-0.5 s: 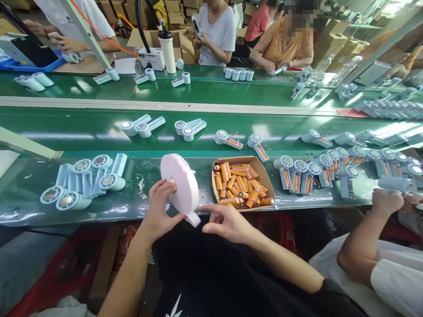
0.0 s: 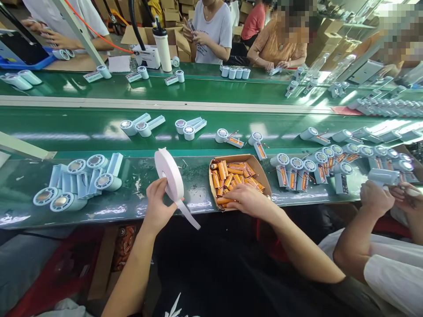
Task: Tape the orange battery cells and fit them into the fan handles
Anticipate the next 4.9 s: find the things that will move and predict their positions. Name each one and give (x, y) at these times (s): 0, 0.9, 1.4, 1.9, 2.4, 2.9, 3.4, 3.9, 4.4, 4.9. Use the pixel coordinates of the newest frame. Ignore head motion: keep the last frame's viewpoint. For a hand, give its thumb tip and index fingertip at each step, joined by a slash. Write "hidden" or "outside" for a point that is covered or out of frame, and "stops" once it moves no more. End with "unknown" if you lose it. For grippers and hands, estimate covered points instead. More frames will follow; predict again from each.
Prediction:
white foam tape roll: (169, 174) (193, 188) (189, 180) (174, 191) stops
light blue fan body: (109, 176) (109, 176) (109, 176) (112, 173) (187, 144) (217, 142) (224, 148) (226, 145) (224, 144) (225, 148)
orange battery cell: hidden (225, 178) (226, 167) (263, 151) (281, 154) (228, 136) (231, 140) (233, 145) (225, 148) (228, 151)
left hand: (178, 197)/(169, 178) (179, 205)/(195, 190) (183, 201)/(198, 186) (148, 187)/(139, 174) (181, 153)/(183, 156) (210, 149)/(211, 150) (215, 153)/(217, 151) (220, 144)/(220, 147) (218, 141)/(218, 145) (222, 144)/(223, 149)
right hand: (228, 203)/(224, 199) (216, 188)/(222, 185) (216, 178)/(215, 175) (259, 151)/(270, 141) (274, 156)/(288, 150) (226, 139)/(225, 132) (229, 146)/(226, 139) (232, 146)/(227, 144) (222, 152)/(222, 149) (229, 152)/(230, 154)

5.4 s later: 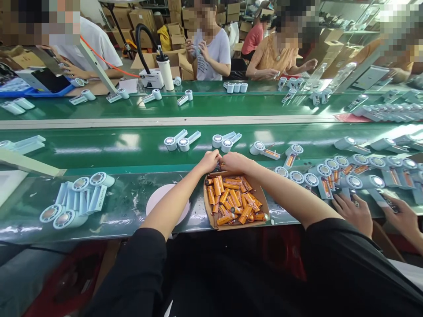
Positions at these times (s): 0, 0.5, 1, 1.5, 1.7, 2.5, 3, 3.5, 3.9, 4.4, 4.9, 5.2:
white foam tape roll: (168, 206) (167, 206) (164, 198) (142, 198) (170, 197) (190, 208) (189, 209) (189, 206) (165, 198) (168, 193) stops
light blue fan body: (219, 164) (259, 146) (294, 139) stops
pair of light blue fan bodies: (225, 141) (225, 141) (225, 141) (225, 141) (225, 141) (225, 141) (225, 141) (225, 141) (225, 141) (265, 132) (154, 161) (140, 170)
orange battery cell: hidden hidden hidden hidden hidden (236, 194) (217, 189) (230, 188) (310, 179) (305, 198) (293, 193) (277, 184)
left hand: (220, 158)/(220, 160) (182, 195)/(182, 187) (174, 221)/(166, 201) (161, 217)/(149, 197) (175, 221)/(170, 200) (186, 229)/(193, 209) (178, 226)/(195, 212) (193, 228)/(201, 210) (170, 206)/(169, 194) (263, 151)/(257, 138) (160, 174)/(155, 163) (156, 173)/(149, 161)
right hand: (220, 167)/(220, 168) (246, 156)/(246, 158) (214, 195)/(211, 184) (208, 207)/(205, 199) (217, 188)/(211, 176) (239, 194)/(239, 181) (218, 201)/(216, 190) (226, 189)/(231, 178) (312, 177)/(315, 172) (305, 198)/(308, 192) (292, 193)/(294, 188) (273, 184)/(277, 177)

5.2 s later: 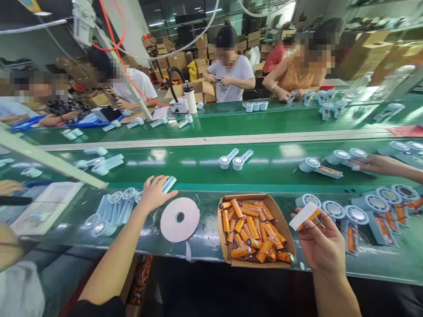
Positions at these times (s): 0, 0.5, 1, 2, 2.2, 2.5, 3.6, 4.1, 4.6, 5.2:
white foam tape roll: (180, 218) (180, 218) (180, 218) (180, 218) (180, 218) (180, 218) (180, 218) (180, 218) (181, 216) (190, 225)
pair of light blue fan bodies: (164, 186) (155, 191) stops
light blue fan body: (241, 160) (247, 158) (229, 160) (235, 170) (237, 170) (236, 167) (244, 167) (246, 166) (242, 178) (242, 178)
light blue fan body: (228, 159) (239, 154) (217, 192) stops
orange battery cell: (307, 218) (329, 208) (299, 194) (237, 166) (241, 167) (239, 165) (248, 167) (251, 168) (249, 180) (249, 180)
left hand: (177, 189)/(172, 177) (247, 168)/(242, 162) (225, 173)/(224, 165) (234, 171)/(236, 172) (234, 170)/(236, 172) (236, 163)/(238, 166) (244, 164)/(247, 166) (248, 162)/(251, 162) (178, 239)/(181, 219) (195, 252)/(194, 228)
right hand: (301, 218)/(308, 208) (323, 227)/(330, 219) (292, 205)/(299, 192) (241, 173)/(239, 172) (245, 173)/(240, 169) (241, 174)/(238, 171) (255, 172)/(250, 173) (252, 173)/(250, 171) (245, 208)/(246, 205) (235, 216)/(238, 208)

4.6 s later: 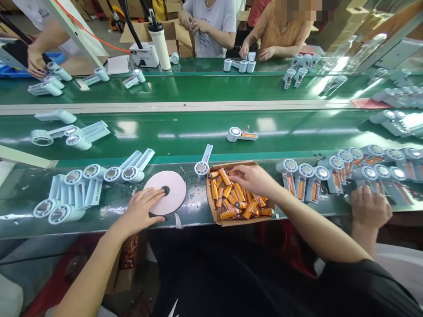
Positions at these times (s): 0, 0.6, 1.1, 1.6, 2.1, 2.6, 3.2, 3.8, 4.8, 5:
white foam tape roll: (165, 192) (178, 201) (181, 202) (184, 204) (155, 202) stops
light blue fan body: (204, 163) (204, 163) (204, 163) (204, 163) (204, 163) (201, 160) (207, 160) (211, 145) (219, 146) (221, 146)
orange battery cell: (225, 177) (230, 185) (213, 194) (223, 185) (253, 184) (267, 189) (257, 187) (241, 211) (230, 141) (230, 144)
left hand: (164, 214)/(165, 195) (185, 224)/(181, 202) (188, 222)/(189, 205) (201, 225)/(194, 209) (188, 179)/(190, 174) (207, 162)/(198, 168) (197, 167)/(199, 167) (204, 148)/(208, 150) (216, 143)/(218, 146) (218, 143)/(220, 146)
right hand: (232, 177)/(232, 174) (228, 185)/(228, 177) (213, 196)/(213, 182) (228, 175)/(228, 170) (253, 187)/(258, 174) (268, 192)/(280, 187) (257, 192)/(267, 190) (240, 218)/(240, 201) (229, 142)/(225, 140) (230, 145)/(225, 145)

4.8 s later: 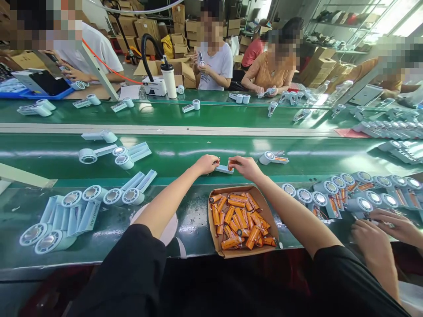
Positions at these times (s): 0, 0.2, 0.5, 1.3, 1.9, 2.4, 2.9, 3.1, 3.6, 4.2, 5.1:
white foam tape roll: (159, 226) (159, 226) (159, 226) (159, 226) (159, 226) (159, 226) (154, 225) (151, 225) (109, 213) (178, 214) (189, 224)
light blue fan body: (220, 168) (222, 169) (222, 168) (226, 167) (232, 168) (236, 166) (237, 166) (267, 171) stops
orange battery cell: (231, 165) (231, 167) (227, 168) (231, 169) (237, 169) (242, 167) (245, 168) (276, 173) stops
orange battery cell: hidden hidden hidden hidden hidden hidden hidden hidden hidden (220, 207) (232, 202)
left hand: (217, 165)/(219, 167) (219, 165)/(221, 168) (221, 164)/(223, 166) (229, 164)/(227, 161) (234, 165)/(231, 162) (230, 166)/(234, 162) (153, 250)/(158, 222) (155, 250)/(154, 227) (147, 227)/(126, 210) (171, 236)/(179, 215) (196, 244)/(193, 223)
right hand: (229, 165)/(226, 163) (230, 167)/(225, 167) (228, 171)/(222, 169) (229, 166)/(227, 169) (233, 171)/(232, 170) (243, 167)/(242, 163) (244, 166)/(245, 163) (224, 192)/(223, 187) (202, 253)/(199, 249) (220, 211)/(216, 191) (236, 195)/(242, 183)

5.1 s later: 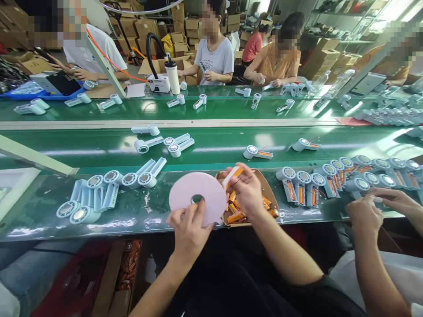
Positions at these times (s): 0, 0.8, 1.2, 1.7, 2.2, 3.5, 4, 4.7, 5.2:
white foam tape roll: (198, 199) (183, 202) (183, 202) (183, 202) (183, 202) (158, 190) (193, 197) (198, 199) (191, 190)
light blue fan body: (179, 147) (200, 152) (202, 153) (205, 155) (210, 157) (218, 154) stops
orange battery cell: (235, 175) (257, 154) (208, 148) (209, 156) (214, 157) (225, 156) stops
left hand: (204, 218)/(201, 200) (196, 161)/(198, 162) (200, 152)/(200, 154) (207, 151)/(204, 151) (207, 153)/(209, 151) (180, 214)/(164, 196) (191, 221)/(191, 201) (184, 219)/(201, 202) (192, 210)/(201, 195)
right hand: (238, 170)/(243, 162) (252, 164)/(251, 154) (208, 154)/(202, 148) (207, 163)/(204, 160) (214, 158)/(215, 156) (204, 234)/(206, 234) (226, 186)/(224, 177) (224, 193)/(223, 194) (225, 191)/(230, 177)

